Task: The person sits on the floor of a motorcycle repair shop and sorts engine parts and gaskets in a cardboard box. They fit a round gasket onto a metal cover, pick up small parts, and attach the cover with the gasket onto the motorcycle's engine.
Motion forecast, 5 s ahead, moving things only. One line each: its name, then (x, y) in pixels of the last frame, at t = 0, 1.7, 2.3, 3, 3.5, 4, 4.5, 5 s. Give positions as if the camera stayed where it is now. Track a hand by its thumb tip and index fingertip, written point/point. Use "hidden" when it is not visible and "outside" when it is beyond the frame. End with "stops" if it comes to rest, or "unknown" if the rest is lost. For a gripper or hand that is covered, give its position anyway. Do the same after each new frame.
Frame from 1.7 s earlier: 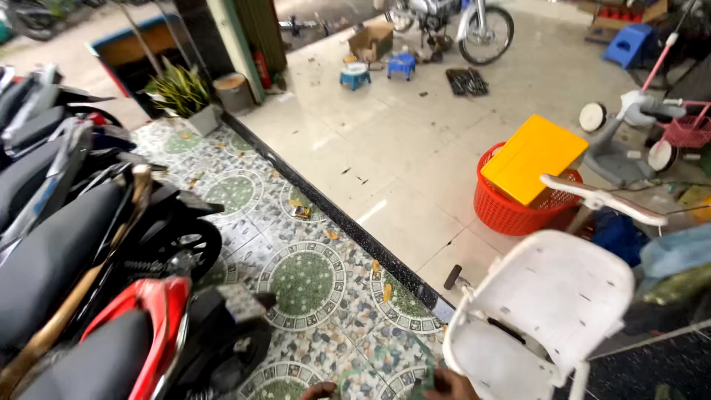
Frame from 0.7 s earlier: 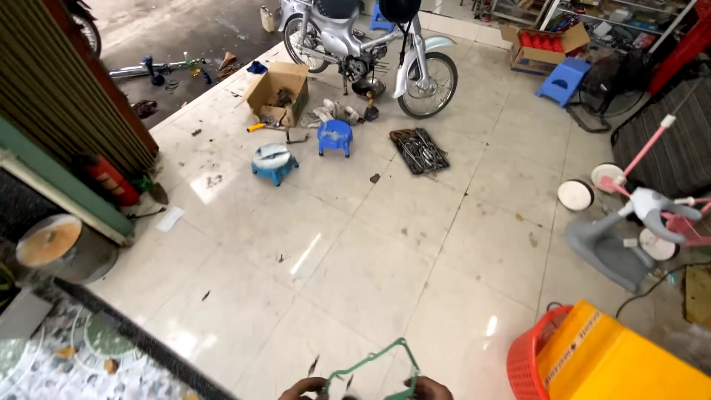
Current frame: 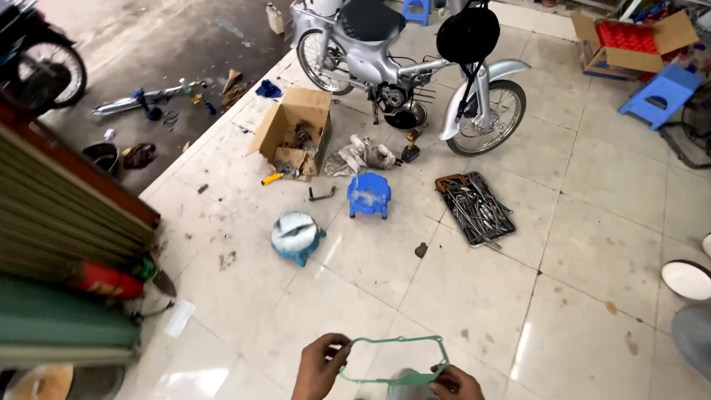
large green gasket: (394, 360) (326, 89) (268, 122) (279, 145) stops
pale yellow ring gasket: hidden hidden hidden hidden hidden hidden (304, 123) (307, 141)
left hand: (347, 352)/(349, 347) (331, 92)/(330, 90) (285, 128)/(284, 128) (303, 139)/(302, 142) (303, 140)/(304, 140) (308, 144)/(306, 143) (303, 126)/(302, 124) (304, 140)/(305, 141)
right hand: (434, 388)/(433, 372) (328, 96)/(331, 103) (360, 149)/(358, 145) (376, 176)/(373, 169) (374, 170)/(373, 167) (359, 157)/(358, 155) (308, 122)/(312, 123) (313, 115)/(315, 113)

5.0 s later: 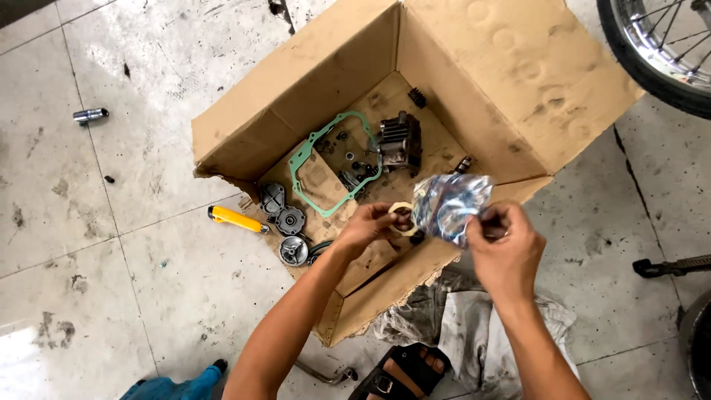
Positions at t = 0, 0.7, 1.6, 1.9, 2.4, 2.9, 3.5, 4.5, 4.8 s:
pale yellow ring gasket: (402, 219) (425, 195) (553, 349) outside outside outside outside outside outside
round metal cover: (290, 220) (290, 220) (334, 239) (555, 376) outside outside outside outside outside
left hand: (396, 215)/(400, 208) (374, 241)/(384, 230) (315, 237)/(340, 230) (526, 371)/(567, 342) outside outside outside outside outside
right hand: (474, 221)/(486, 223) (447, 206)/(445, 193) (586, 371)/(581, 350) outside outside outside outside outside outside

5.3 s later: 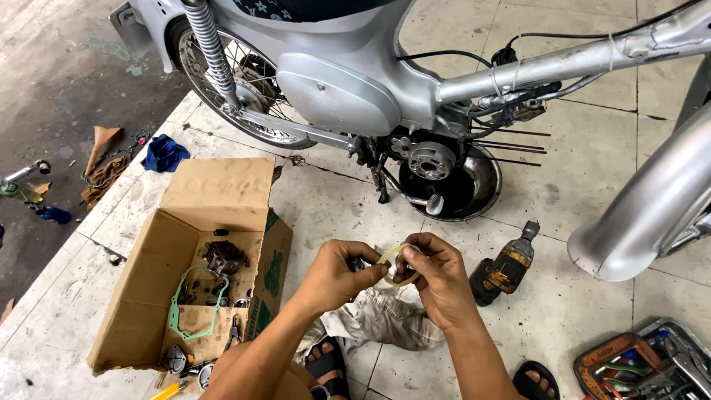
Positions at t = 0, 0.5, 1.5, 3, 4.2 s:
pale yellow ring gasket: (398, 264) (400, 268) (392, 275) (380, 268) (383, 248)
round metal cover: (355, 264) (353, 264) (358, 262) (352, 261) (347, 251)
left hand: (382, 268)/(382, 264) (381, 270)/(386, 272) (391, 260)/(393, 261) (390, 259)/(377, 264) (383, 244)/(371, 246)
right hand: (409, 249)/(405, 245) (412, 253)/(409, 244) (403, 261)/(399, 254) (403, 281)/(415, 243) (385, 272)/(392, 242)

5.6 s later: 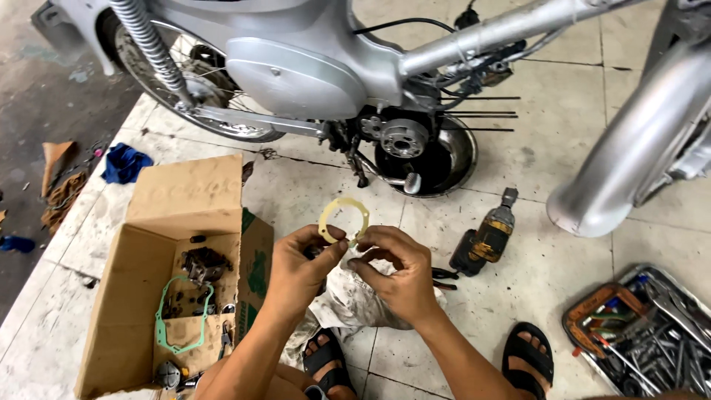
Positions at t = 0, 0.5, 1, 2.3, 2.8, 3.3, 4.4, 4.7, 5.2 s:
pale yellow ring gasket: (343, 222) (330, 218) (369, 223) (355, 246) (352, 244) (354, 236) (362, 234) hidden hidden
round metal cover: (314, 251) (305, 250) (329, 272) (355, 246) (352, 244) (354, 236) (362, 241) (356, 249) (368, 239)
left hand: (346, 250)/(339, 239) (338, 241)/(331, 236) (350, 235)/(348, 238) (348, 266)/(352, 217) (347, 267)/(350, 216) (338, 252)/(338, 212) (351, 252)/(344, 234) (342, 252)/(338, 240) (343, 249)/(341, 232)
right hand: (347, 262)/(359, 242) (356, 255)/(358, 249) (389, 235)/(386, 233) (374, 248)/(370, 235) (374, 257)/(370, 231) (375, 250)/(372, 244) (376, 238)/(380, 229) (370, 245)/(371, 235) (384, 254)/(384, 210)

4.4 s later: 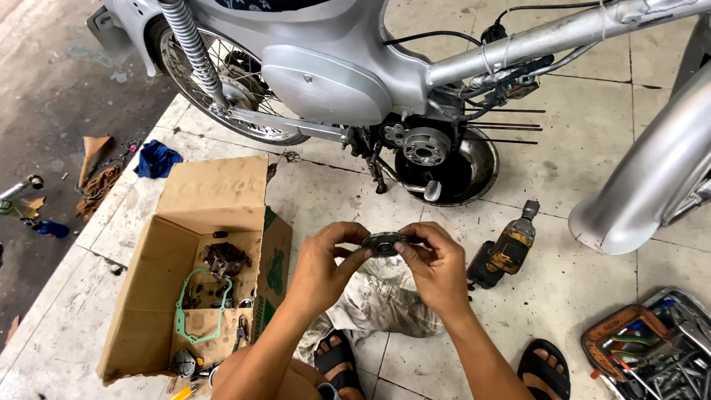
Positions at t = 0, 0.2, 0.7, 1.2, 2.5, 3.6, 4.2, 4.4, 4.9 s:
pale yellow ring gasket: (383, 237) hidden hidden hidden hidden (227, 246) (230, 247) stops
round metal cover: (383, 243) (377, 251) (388, 243) (335, 304) (246, 253) (232, 243) (235, 245) stops
open cardboard box: (200, 274) (200, 274) (200, 274) (200, 274) (215, 247) (206, 243) (230, 250) (234, 255) (234, 255)
left hand: (372, 254)/(367, 235) (362, 253)/(359, 241) (363, 251)/(362, 234) (284, 325)/(282, 313) (255, 350)/(253, 332) (228, 334)/(238, 323) (250, 365)/(254, 367) (254, 331)/(253, 321) (250, 311)/(255, 308)
right hand: (397, 242)/(401, 233) (390, 248)/(391, 239) (403, 259)/(405, 215) (370, 308)/(364, 296) (249, 257)/(248, 250) (235, 244)/(232, 239) (240, 246)/(236, 242) (239, 248)/(236, 244) (244, 249)/(240, 247)

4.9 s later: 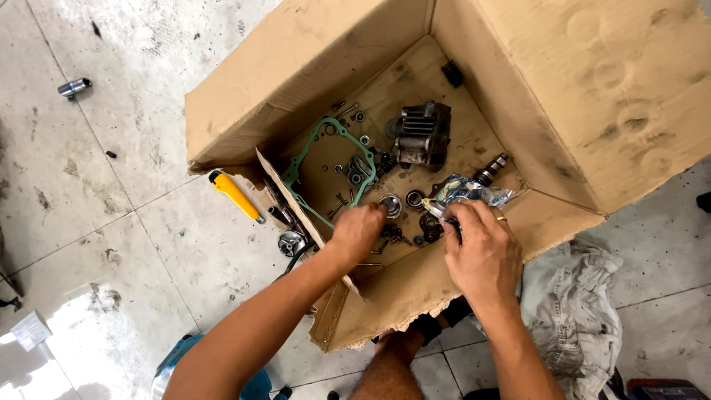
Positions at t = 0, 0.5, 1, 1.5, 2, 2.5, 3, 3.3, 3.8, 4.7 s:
pale yellow ring gasket: (435, 209) (435, 211) (434, 212) (432, 213) (436, 215) hidden hidden hidden (425, 224) (428, 225)
round metal cover: (444, 216) (443, 217) (443, 219) (440, 219) (446, 222) (441, 233) (438, 232) (438, 233) (435, 229) (440, 232)
ribbed teardrop-shaped metal cover: (275, 191) (275, 191) (275, 191) (275, 191) (275, 191) (275, 191) (275, 191) (287, 198) (324, 235) (288, 205)
left hand: (367, 221)/(374, 218) (381, 227)/(379, 231) (414, 226)/(412, 231) (407, 221)/(401, 224) (410, 223)/(409, 225) (377, 246)/(381, 268) (274, 223)/(262, 222) (306, 210)/(278, 202) (327, 245)/(302, 220) (306, 218)/(274, 207)
right hand: (449, 226)/(448, 221) (450, 227)/(448, 221) (450, 231)/(447, 224) (447, 230)/(443, 224) (447, 230)/(447, 226) (440, 238)/(444, 227) (438, 239)/(439, 231) (439, 240)/(440, 230) stops

